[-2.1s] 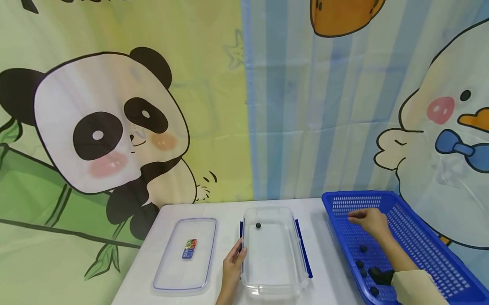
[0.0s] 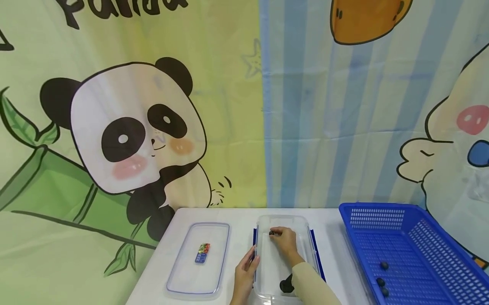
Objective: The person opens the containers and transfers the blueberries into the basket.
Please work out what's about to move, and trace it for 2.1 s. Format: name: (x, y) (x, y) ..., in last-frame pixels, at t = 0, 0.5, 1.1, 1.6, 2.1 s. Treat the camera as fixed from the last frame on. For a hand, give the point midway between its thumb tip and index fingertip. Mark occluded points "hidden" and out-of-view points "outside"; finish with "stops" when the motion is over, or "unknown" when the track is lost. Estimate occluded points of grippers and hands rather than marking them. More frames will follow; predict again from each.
dark blueberry: (271, 233) (271, 233) (273, 226) (334, 217) (389, 255)
right hand: (269, 234) (269, 234) (272, 225) (334, 216) (391, 256)

